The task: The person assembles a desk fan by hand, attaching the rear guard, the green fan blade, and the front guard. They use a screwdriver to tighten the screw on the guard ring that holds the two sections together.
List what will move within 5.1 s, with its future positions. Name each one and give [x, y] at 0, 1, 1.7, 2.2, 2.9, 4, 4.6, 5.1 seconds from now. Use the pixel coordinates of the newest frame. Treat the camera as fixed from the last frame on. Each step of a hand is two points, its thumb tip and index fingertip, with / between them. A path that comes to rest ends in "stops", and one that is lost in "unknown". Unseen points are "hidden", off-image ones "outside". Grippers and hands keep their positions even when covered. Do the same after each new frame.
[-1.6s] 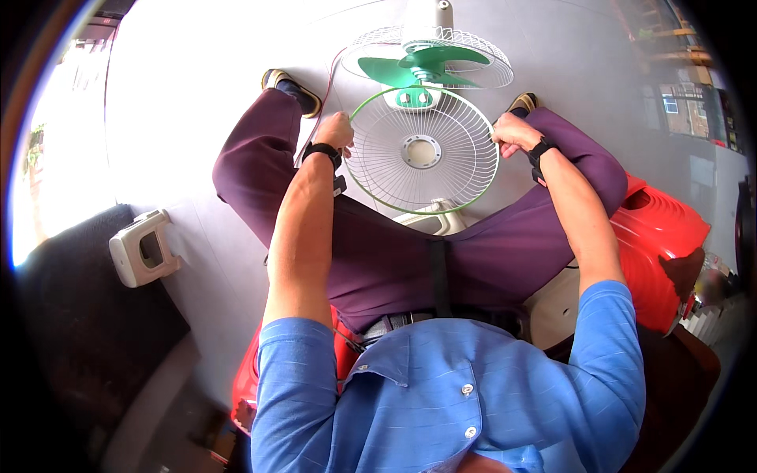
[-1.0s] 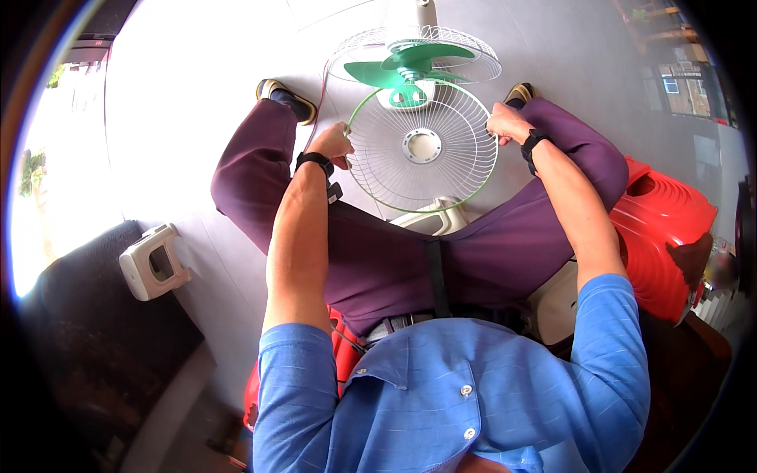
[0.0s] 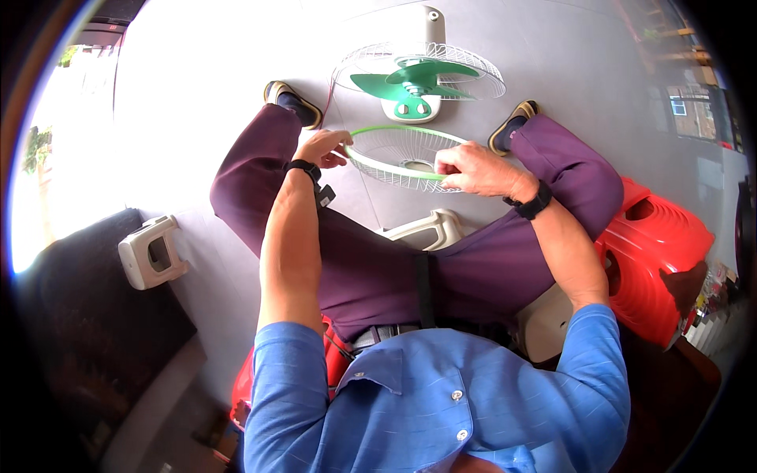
white wire front fan guard with green rim: [413, 162] [418, 129] [409, 106] [404, 102] [391, 73] [404, 82] [419, 90] [417, 90]
left hand: [351, 134]/[350, 146] [373, 117]/[401, 109] [370, 113]/[397, 104] [365, 115]/[386, 102] [313, 84]/[308, 79] [345, 81]/[346, 71] [336, 83]/[337, 68] [337, 82]/[344, 55]
right hand: [445, 186]/[447, 176] [457, 130]/[456, 119] [461, 80]/[451, 65] [448, 78]/[439, 63] [446, 70]/[442, 59] [446, 70]/[442, 59] [518, 55]/[513, 42] [497, 105]/[485, 86]

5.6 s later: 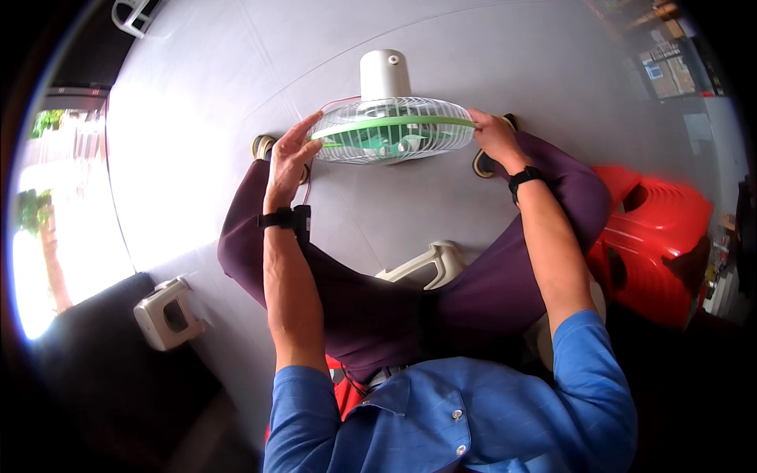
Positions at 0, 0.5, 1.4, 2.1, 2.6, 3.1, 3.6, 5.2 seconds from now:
white wire front fan guard with green rim: [392, 135] [398, 136] [397, 137] [400, 136] [374, 152] [372, 156] [387, 133] [400, 132]
left hand: [322, 142]/[319, 114] [327, 151]/[329, 139] [327, 149]/[324, 137] [325, 145]/[340, 141] [353, 152]/[371, 142] [352, 155]/[370, 147] [284, 132]/[307, 118] [260, 97]/[267, 72]
right hand: [474, 128]/[462, 113] [474, 125]/[465, 113] [468, 119]/[464, 109] [466, 124]/[464, 114] [459, 120]/[462, 121] [459, 127]/[458, 122] [449, 115]/[444, 97] [705, 262]/[703, 262]

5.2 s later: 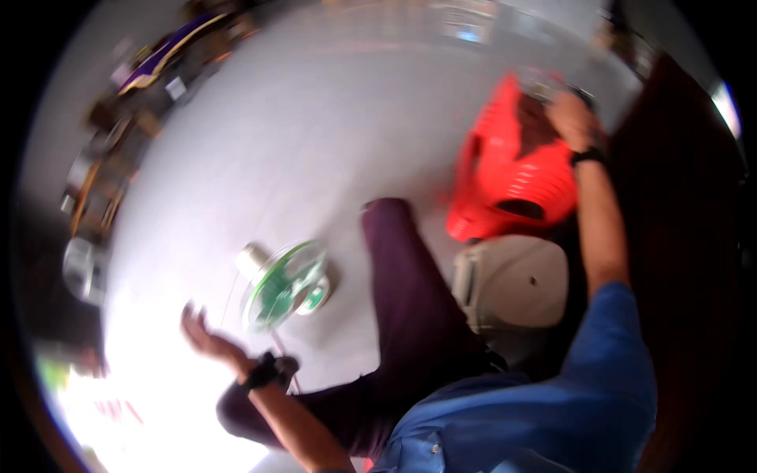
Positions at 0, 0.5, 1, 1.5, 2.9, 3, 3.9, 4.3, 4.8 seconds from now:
white wire front fan guard with green rim: [287, 287] [287, 287] [287, 287] [287, 287] [292, 291] [293, 291] [292, 291] [295, 295] [301, 296]
blue-handled screwdriver: hidden hidden [430, 141] [325, 216] [326, 226] [326, 226] [326, 229] [326, 229] [335, 232]
left hand: [190, 319]/[187, 305] [343, 285]/[346, 284] [358, 265]/[364, 265] [345, 266]/[349, 259] [331, 254]/[330, 244] [331, 253]/[330, 244] [332, 252]/[338, 239] [339, 253]/[338, 243] [345, 252]/[343, 243]

